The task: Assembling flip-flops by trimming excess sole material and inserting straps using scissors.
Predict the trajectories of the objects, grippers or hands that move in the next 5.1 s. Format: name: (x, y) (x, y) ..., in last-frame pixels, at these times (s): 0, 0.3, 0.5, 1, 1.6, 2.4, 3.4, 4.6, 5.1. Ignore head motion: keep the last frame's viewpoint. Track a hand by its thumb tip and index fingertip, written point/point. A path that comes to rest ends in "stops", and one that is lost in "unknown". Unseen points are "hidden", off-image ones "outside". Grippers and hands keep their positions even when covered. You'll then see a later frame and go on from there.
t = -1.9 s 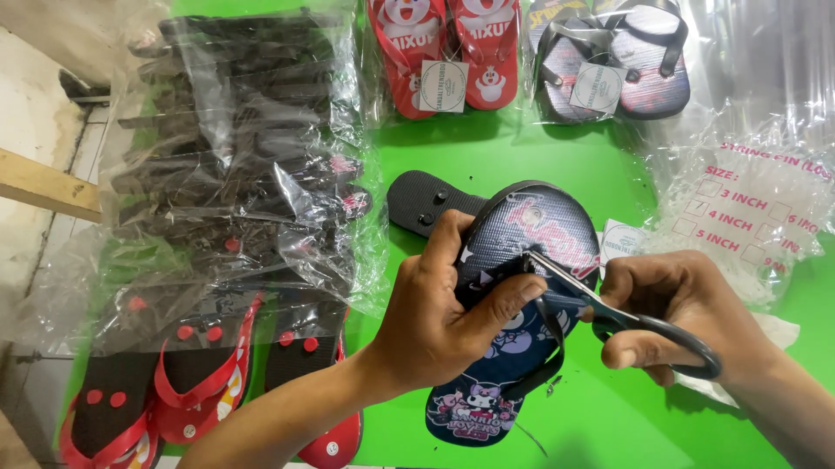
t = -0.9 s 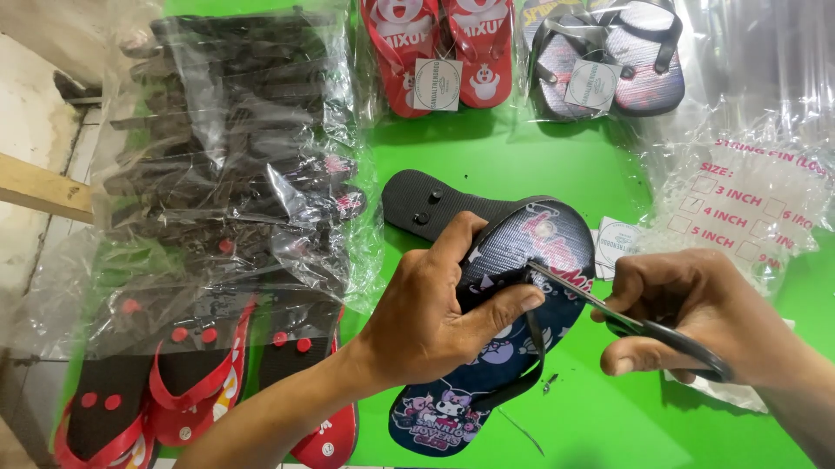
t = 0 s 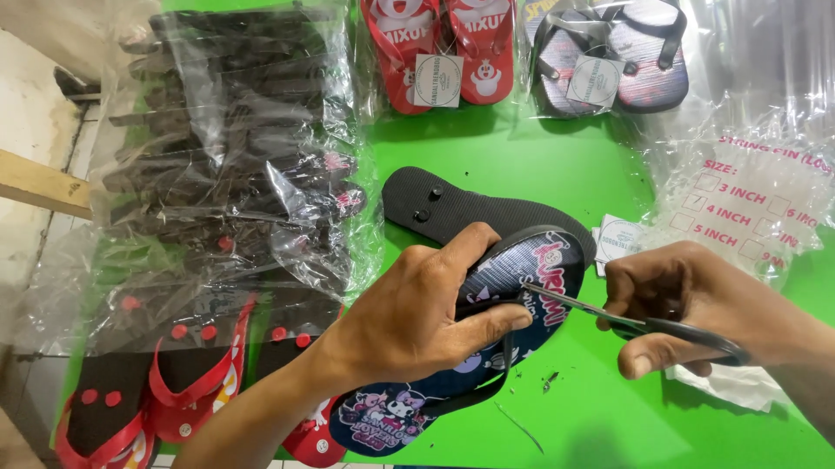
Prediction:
black flip-flop with cartoon print: (470, 349) (457, 361) (449, 366) (443, 370) (471, 344) (501, 312) (536, 275) (531, 315) (501, 274)
black-handled scissors: (626, 323) (626, 332) (627, 336) (628, 338) (641, 318) (610, 296) (648, 278) (687, 348) (664, 308)
left hand: (528, 318)/(499, 265) (521, 329)/(502, 268) (516, 336)/(503, 264) (516, 340)/(496, 284) (528, 314)/(500, 254) (499, 248)/(493, 255) (512, 282)/(508, 222) (601, 346)/(578, 360) (554, 297)/(553, 296)
right hand: (629, 366)/(637, 346) (617, 382)/(641, 351) (615, 391)/(645, 352) (615, 389)/(645, 356) (606, 371)/(625, 298) (557, 321)/(584, 276) (582, 296)/(598, 247) (607, 361)/(610, 323) (654, 295)/(651, 260)

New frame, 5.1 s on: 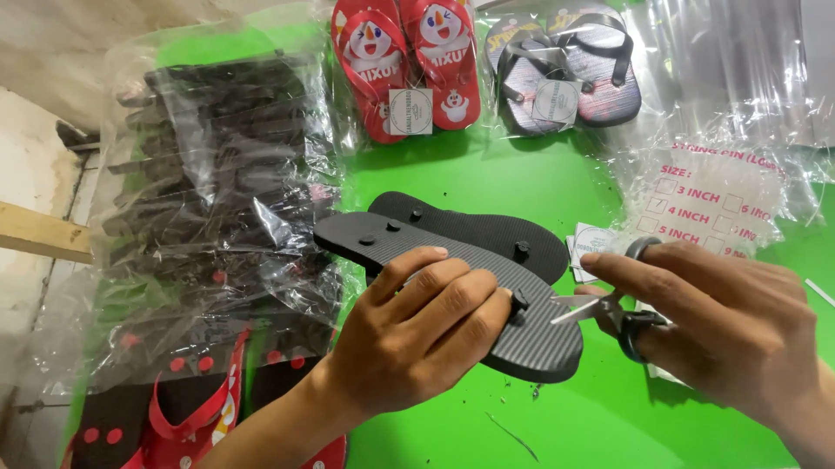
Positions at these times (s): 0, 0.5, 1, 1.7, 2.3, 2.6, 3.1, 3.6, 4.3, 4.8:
black-handled scissors: (613, 307) (591, 310) stops
right hand: (605, 296)/(596, 264) (601, 303)/(583, 274) (603, 303)/(583, 274) (598, 313)/(583, 282) (594, 316)/(587, 283) (594, 314)/(586, 281) (599, 316)/(587, 285) (619, 312)/(590, 290) (609, 312)/(592, 290) (620, 310)/(595, 290)

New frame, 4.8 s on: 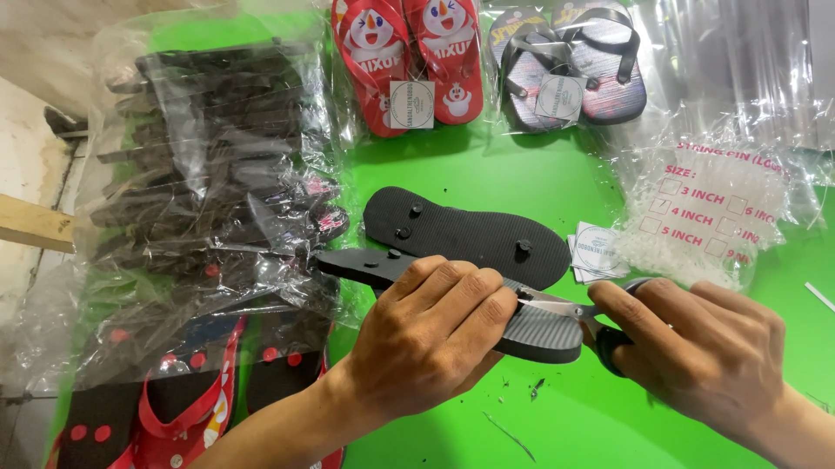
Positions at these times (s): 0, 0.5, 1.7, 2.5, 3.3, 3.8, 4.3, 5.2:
black flip-flop with cartoon print: (453, 297) (456, 294) (462, 286) (484, 251) (482, 251) (484, 260) (482, 257) (472, 244)
black-handled scissors: (590, 313) (589, 313) (595, 319) (600, 343) (597, 341) (598, 335) (599, 343) (640, 343)
left hand: (501, 306)/(507, 298) (499, 302)/(508, 295) (509, 306)/(516, 296) (513, 304)/(534, 304) (516, 303)/(532, 303) (512, 300)/(531, 300) (516, 303)/(536, 303) (531, 303)/(530, 315)
right hand: (624, 311)/(599, 291) (625, 313)/(598, 295) (587, 333)/(594, 307) (571, 387)/(586, 328) (563, 380)/(594, 327) (573, 349)/(598, 326) (566, 380)/(595, 330) (584, 375)/(592, 320)

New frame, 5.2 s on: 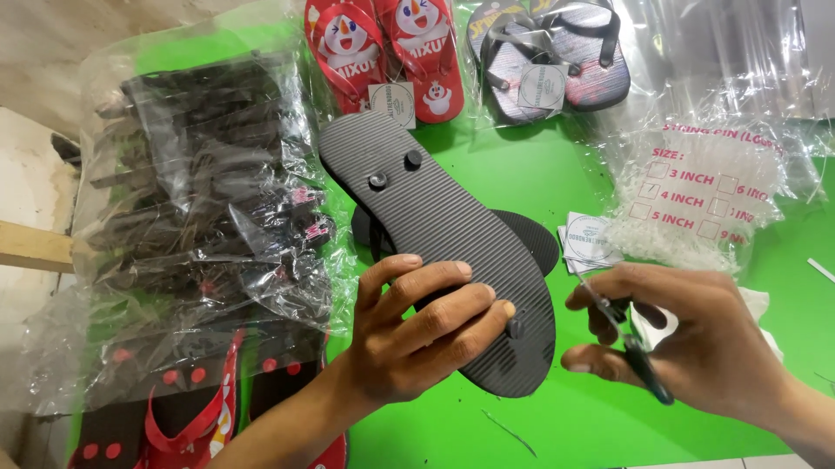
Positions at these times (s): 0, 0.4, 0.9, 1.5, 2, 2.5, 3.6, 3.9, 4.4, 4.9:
black flip-flop with cartoon print: (444, 248) (448, 247) (479, 203) (437, 282) (452, 336) (476, 321) (478, 321) (471, 310) (464, 298) (459, 292)
black-handled scissors: (624, 336) (600, 293) (613, 290) (548, 327) (573, 327) (598, 327) (611, 334) (649, 355) (634, 345) (600, 338)
left hand: (506, 303)/(505, 316) (516, 326)/(516, 336) (417, 285)/(417, 256) (440, 331)/(401, 270) (481, 347)/(433, 321) (486, 329)/(481, 290) (500, 343)/(501, 303) (491, 336)/(492, 297) (489, 329)/(482, 281) (480, 328)/(479, 276)
right hand: (569, 371)/(575, 315) (559, 332)/(545, 279) (568, 321)/(557, 269) (518, 331)/(519, 307) (530, 348)/(536, 293) (577, 347)/(578, 304) (612, 345)/(616, 302) (638, 437)/(605, 342) (628, 417)/(632, 388) (583, 405)/(574, 369)

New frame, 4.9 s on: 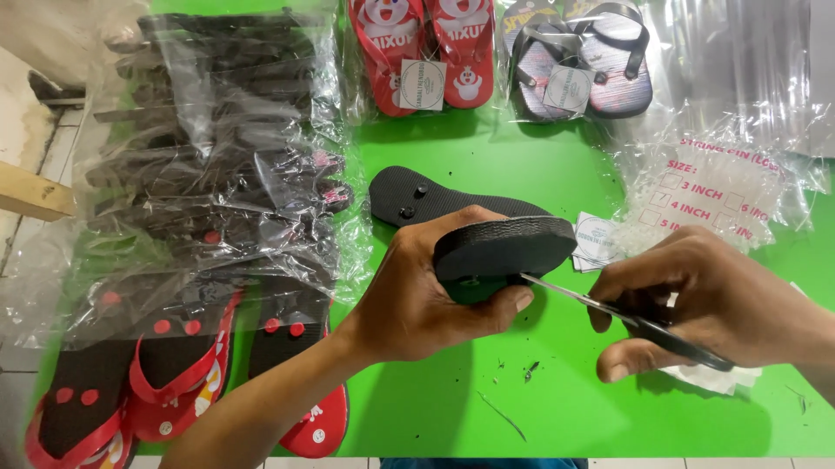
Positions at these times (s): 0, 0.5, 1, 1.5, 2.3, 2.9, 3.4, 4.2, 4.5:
black flip-flop with cartoon print: (502, 258) (488, 243) (482, 236) (471, 230) (466, 227) (462, 225) (459, 223) (469, 249) (475, 255)
black-handled scissors: (626, 319) (585, 289) (588, 262) (612, 283) (591, 282) (570, 277) (561, 263) (617, 279) (635, 274)
left hand: (521, 294)/(523, 245) (507, 279)/(519, 231) (503, 268)/(507, 216) (500, 251)/(498, 211) (497, 247)/(491, 203) (495, 241)/(484, 221) (489, 236)/(478, 229) (501, 262)/(501, 225) (506, 274)/(501, 240)
right hand: (610, 378)/(593, 350) (550, 337)/(561, 279) (555, 288)/(586, 257) (598, 343)/(585, 314) (591, 319)/(569, 321) (547, 319)/(547, 309) (555, 307)/(544, 301) (603, 337)/(622, 319) (614, 336)/(636, 307)

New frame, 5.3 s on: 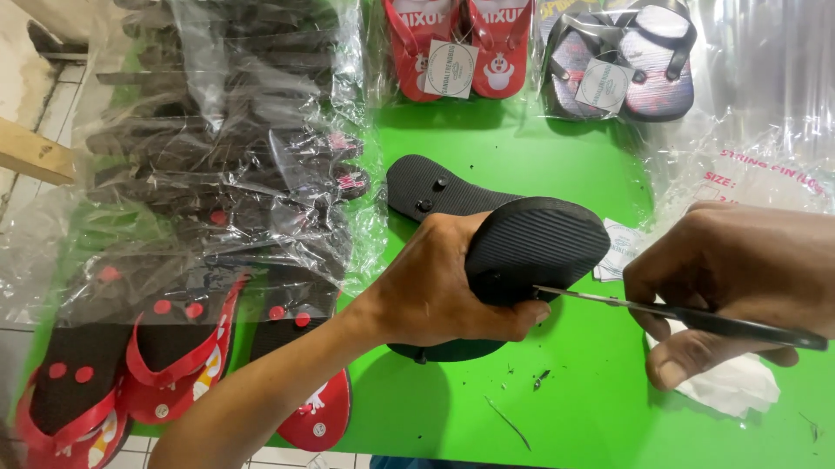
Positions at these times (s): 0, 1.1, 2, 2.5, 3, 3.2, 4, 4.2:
black flip-flop with cartoon print: (511, 274) (513, 272) (521, 283) (525, 288) (524, 294) (524, 295) (517, 282) (517, 276)
black-handled scissors: (672, 313) (630, 346) (663, 338) (663, 340) (658, 339) (653, 343) (638, 382) (595, 376)
left hand: (533, 307)/(540, 252) (536, 303)/(531, 252) (546, 316)/(560, 248) (548, 321)/(565, 250) (542, 330)/(566, 258) (543, 330)/(572, 253) (545, 315)/(556, 240) (538, 305)/(543, 253)
right hand: (640, 384)/(686, 346) (601, 389)/(623, 341) (640, 393)/(669, 382) (638, 406)/(668, 381) (639, 394)/(665, 383) (633, 405)/(674, 377) (619, 440)/(618, 369) (599, 401)/(582, 351)

